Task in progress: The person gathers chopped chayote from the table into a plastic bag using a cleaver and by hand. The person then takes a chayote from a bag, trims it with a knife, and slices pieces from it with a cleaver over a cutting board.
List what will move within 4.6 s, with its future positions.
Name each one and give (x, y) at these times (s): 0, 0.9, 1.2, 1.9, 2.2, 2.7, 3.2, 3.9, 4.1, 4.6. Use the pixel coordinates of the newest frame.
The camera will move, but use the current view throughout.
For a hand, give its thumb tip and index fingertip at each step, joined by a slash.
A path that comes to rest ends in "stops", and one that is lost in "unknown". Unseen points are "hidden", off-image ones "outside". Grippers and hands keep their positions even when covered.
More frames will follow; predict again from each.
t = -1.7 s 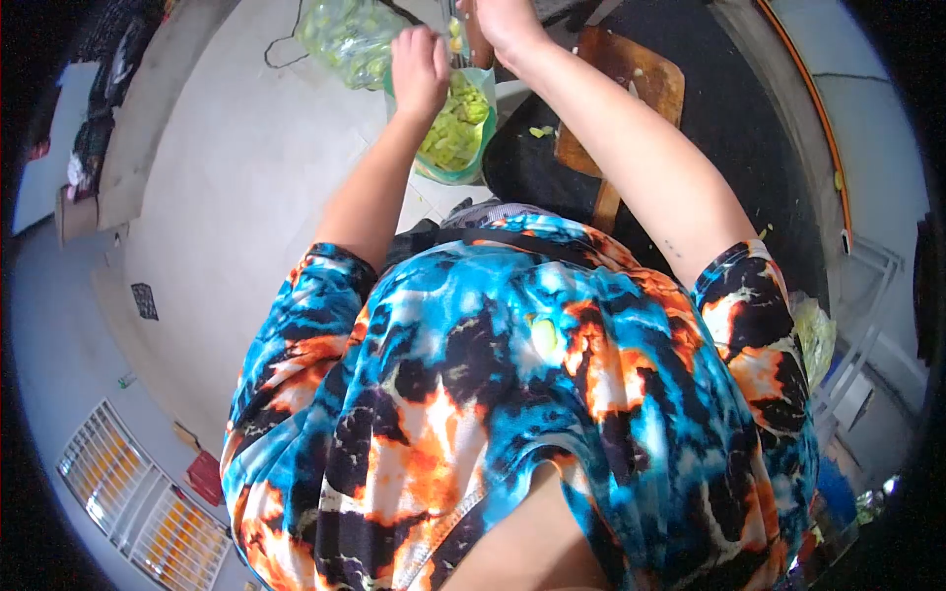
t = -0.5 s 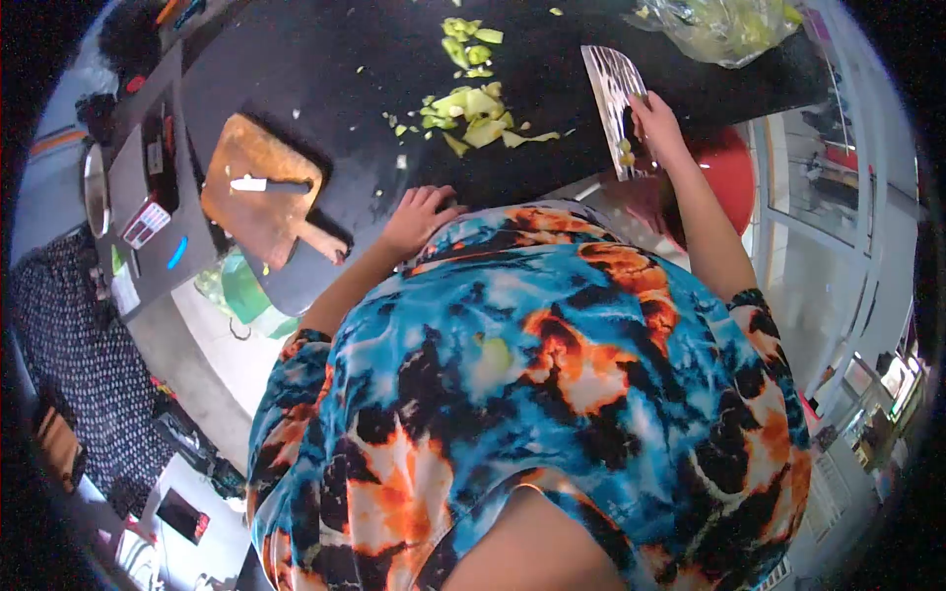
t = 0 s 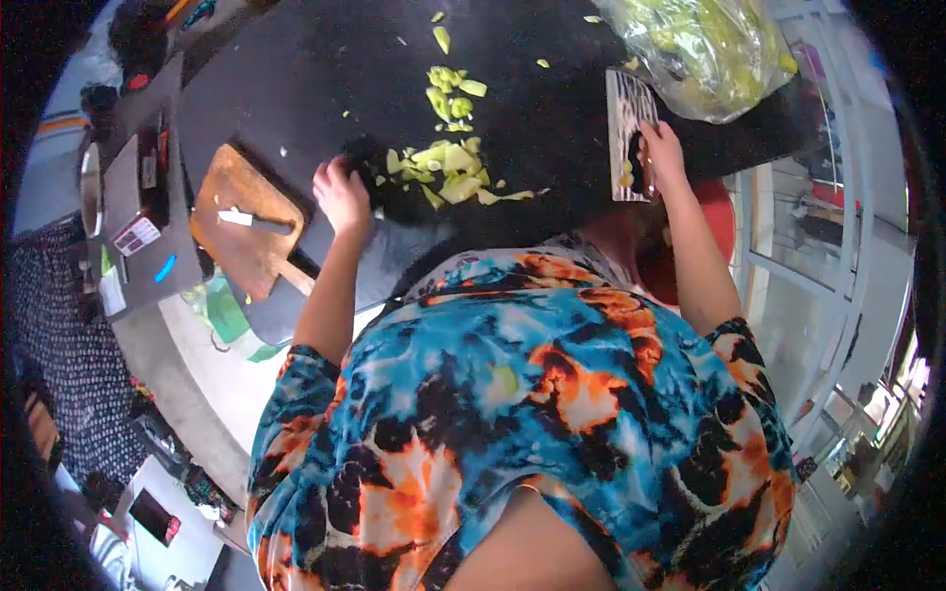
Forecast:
striped cleaver with wooden handle: (633, 136) (667, 201) (637, 182) (555, 160) (513, 151) (513, 153) (494, 118) (246, 251) (325, 246) (441, 107)
pile of chopped chayote pieces: (448, 160) (448, 160) (458, 164) (460, 159) (462, 163) (474, 145) (485, 89) (192, 254) (283, 290) (684, 114)
left hand: (354, 175)/(343, 159) (445, 36)/(442, 27) (480, 147)/(488, 140) (429, 170)/(416, 141) (453, 197)/(405, 157) (481, 148)/(444, 126) (493, 92)/(479, 72) (205, 252)/(188, 245) (282, 242)/(265, 239) (323, 257)/(328, 257)
right hand: (640, 123)/(641, 130) (680, 200)/(678, 206) (650, 174)/(649, 183) (569, 145)/(574, 154) (529, 134)/(539, 139) (524, 141)/(532, 149) (501, 94)/(499, 107) (212, 246)/(229, 243) (296, 235)/(311, 222) (456, 74)/(449, 80)

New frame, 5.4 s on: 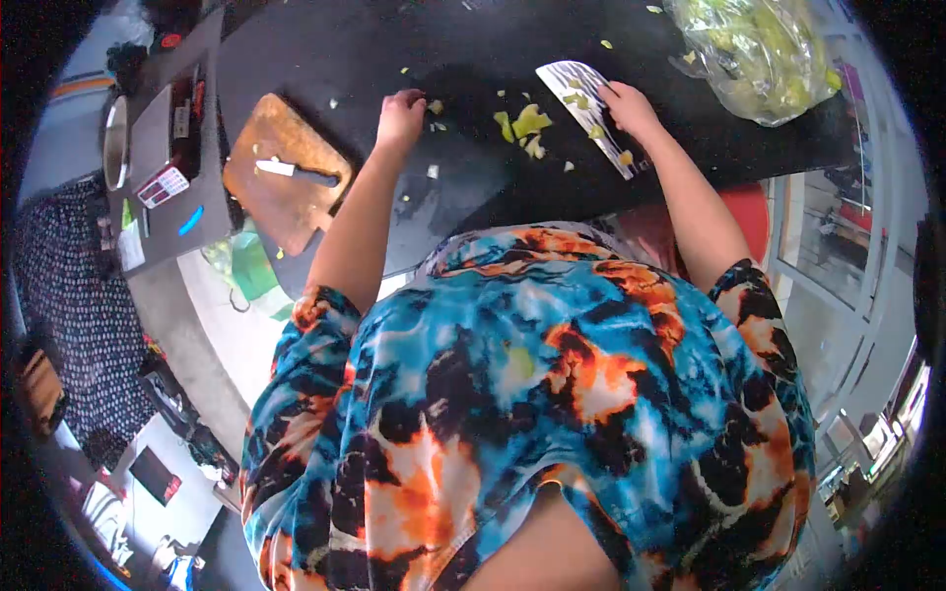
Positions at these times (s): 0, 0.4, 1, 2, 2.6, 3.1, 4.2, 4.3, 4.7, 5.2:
striped cleaver with wooden handle: (594, 115) (556, 117) (548, 155) (570, 158) (561, 172) (558, 177) (634, 197) (631, 197) (608, 195) (549, 166)
pile of chopped chayote pieces: (523, 127) (506, 142) (513, 160) (526, 160) (515, 180) (513, 165) (608, 155) (605, 153) (583, 155) (515, 113)
left hand: (423, 102)/(419, 93) (474, 146)/(476, 129) (497, 170)/(486, 144) (505, 183)/(487, 167) (504, 189)/(481, 187) (509, 173)/(494, 165) (496, 186)/(497, 180) (494, 185)/(495, 181) (496, 189)/(497, 185) (516, 115)/(507, 104)
right hand: (599, 88)/(603, 95) (555, 90)/(561, 93) (533, 129)/(544, 132) (563, 133)/(571, 136) (547, 149)/(560, 154) (542, 150)/(555, 156) (648, 173)/(645, 191) (644, 172)/(640, 190) (624, 171)/(622, 187) (550, 129)/(547, 142)

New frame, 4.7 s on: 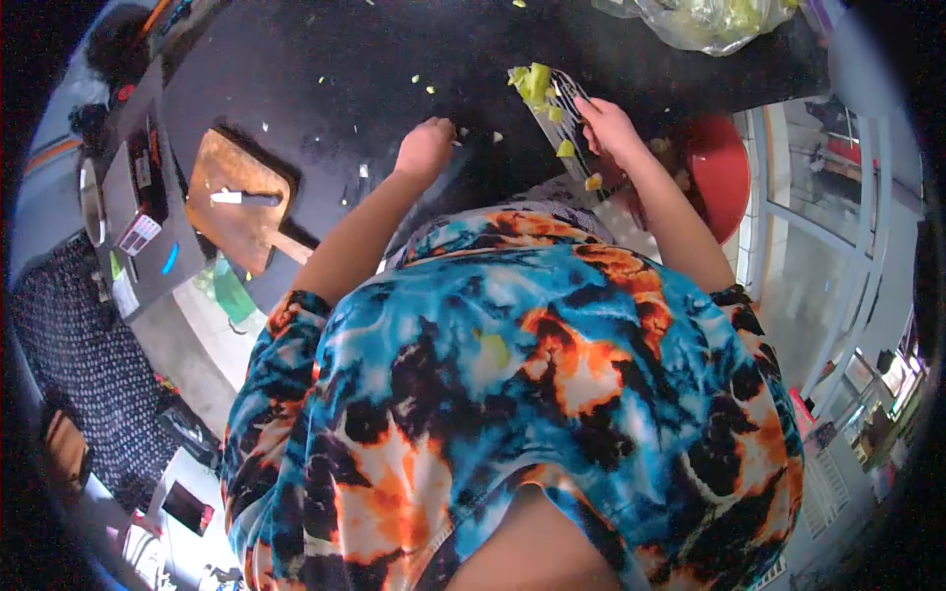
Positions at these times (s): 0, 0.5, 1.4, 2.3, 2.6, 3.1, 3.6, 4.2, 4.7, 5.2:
striped cleaver with wooden handle: (563, 127) (494, 113) (373, 179) (390, 211) (430, 183) (675, 127) (656, 100) (629, 67) stops
pile of chopped chayote pieces: (534, 86) (448, 61) (297, 161) (318, 194) hidden hidden hidden hidden hidden hidden
left hand: (447, 139)/(447, 135) (442, 75)/(432, 64) (286, 228)/(275, 204) (329, 222)/(332, 200) (334, 227)/(330, 224) (253, 242)/(251, 245) (426, 106)/(430, 98) (479, 63)/(482, 60) (566, 85)/(571, 81) (420, 141)/(424, 133)
right hand: (576, 101)/(577, 117) (486, 75)/(486, 88) (328, 158)/(335, 166) (346, 191)/(357, 200) (404, 150)/(415, 160) (682, 119)/(681, 112) (673, 120)/(656, 100) (786, 318)/(788, 317) (678, 411)/(673, 412) (728, 307)/(724, 292)

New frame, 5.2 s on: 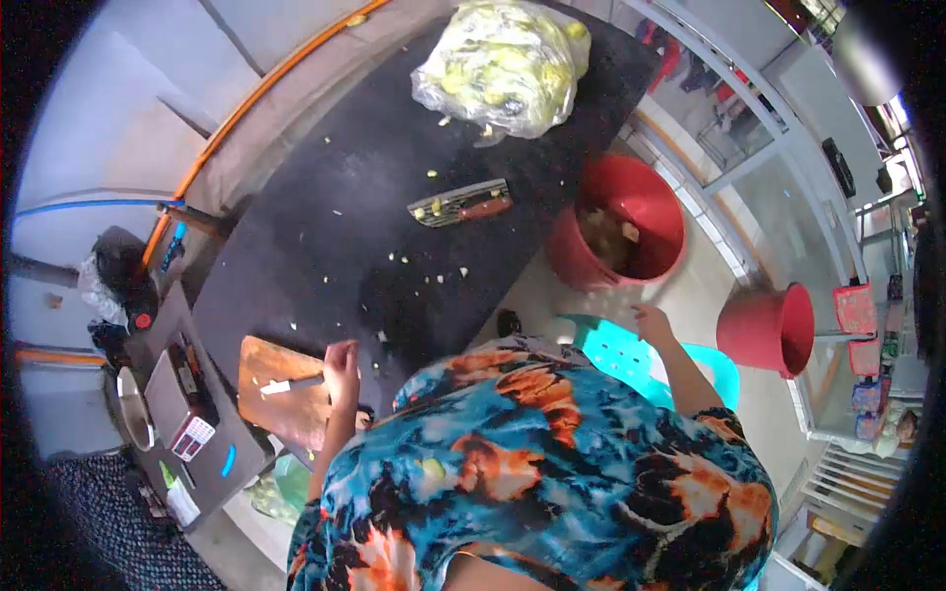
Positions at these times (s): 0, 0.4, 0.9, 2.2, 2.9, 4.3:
clear plastic bag of whole chayotes: (500, 69) (500, 69) (500, 69) (500, 69) (506, 123) (505, 97)
left hand: (352, 348)/(353, 342) (343, 343)/(338, 333) (416, 253)/(415, 245) (391, 244)/(393, 238) (397, 275)/(400, 264) (408, 274)/(409, 270)
right hand: (638, 322)/(631, 312) (699, 331)/(707, 326) (679, 291)/(685, 289) (679, 265)/(682, 264) (528, 168)/(521, 162) (544, 131)/(536, 95)

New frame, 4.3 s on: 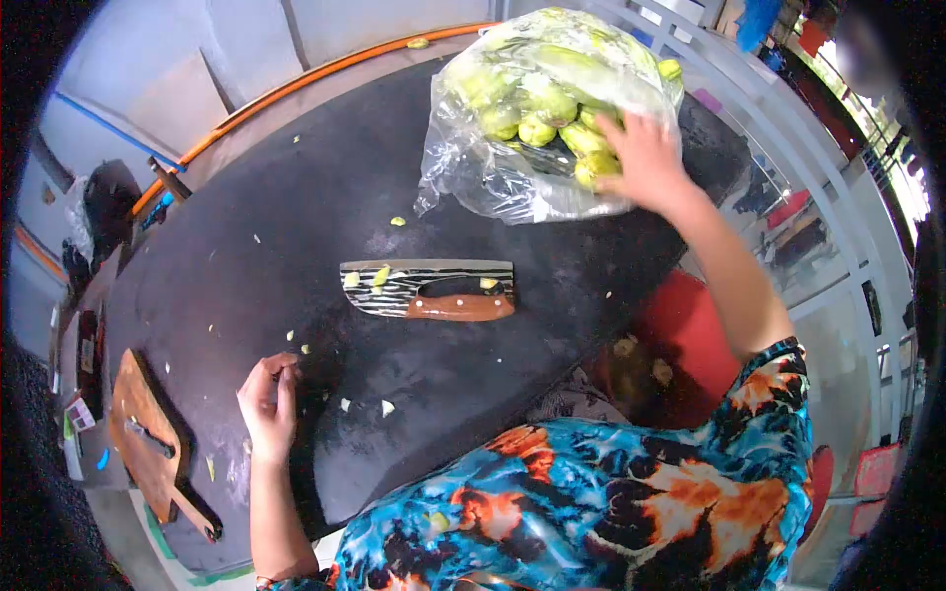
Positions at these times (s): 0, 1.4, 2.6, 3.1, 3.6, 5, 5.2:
striped cleaver with wooden handle: (429, 288) (429, 288) (376, 265) (396, 329) (370, 369) (434, 284) (411, 304)
large green chayote: hidden (536, 156) (336, 362) (306, 393) (249, 400) (318, 372) (329, 361)
small green chayote: hidden (514, 186) (481, 245) stops
left hand: (284, 369)/(290, 363) (275, 369)/(277, 357) (354, 392)/(311, 347) (342, 400)/(331, 343) (279, 412)/(281, 413) (341, 392)/(311, 338) (351, 390)/(305, 340)
right hand: (607, 182)/(607, 115) (557, 174)/(548, 143) (415, 310)/(412, 300) (435, 383)/(420, 351) (409, 411)/(390, 390) (456, 322)/(446, 300) (438, 339)/(437, 320)

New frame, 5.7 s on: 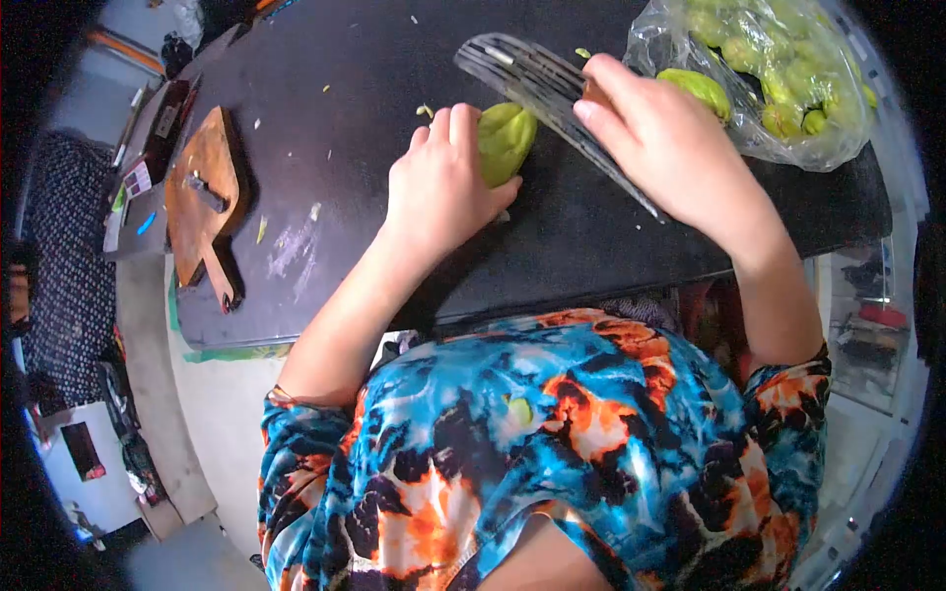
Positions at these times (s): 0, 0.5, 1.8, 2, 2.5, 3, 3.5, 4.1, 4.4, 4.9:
striped cleaver with wooden handle: (559, 106) (510, 85) (677, 89) (682, 108) (637, 92) (631, 95) (538, 77) (575, 92) (561, 63) (483, 39)
wooden cutting board: (203, 195) (203, 195) (400, 142) (476, 159) (473, 132) (473, 132) (462, 136) (482, 152) stops
small black-handled knife: (205, 191) (205, 191) (205, 191) (205, 191) (454, 140) (322, 122) stops
large green chayote: (500, 145) (312, 76) (766, 88) (767, 102) (708, 75) (693, 79) (562, 52) (473, 108) (477, 115) (523, 23)
left hand: (507, 181)/(475, 122) (338, 95)/(293, 64) (317, 272)/(314, 224) (325, 238)/(341, 198) (386, 168)/(388, 136) (311, 133)/(303, 122) (436, 75)/(412, 53) (484, 151)/(447, 77) (478, 144)/(453, 92) (423, 65)/(442, 17)
right hand: (585, 106)/(604, 96) (549, 58)/(540, 7) (798, 127)/(762, 81) (798, 143)/(763, 91) (741, 105)/(705, 64) (716, 107)/(687, 71) (571, 93)/(546, 49) (587, 99)/(582, 49) (608, 69)/(591, 24) (529, 55)/(509, 9)

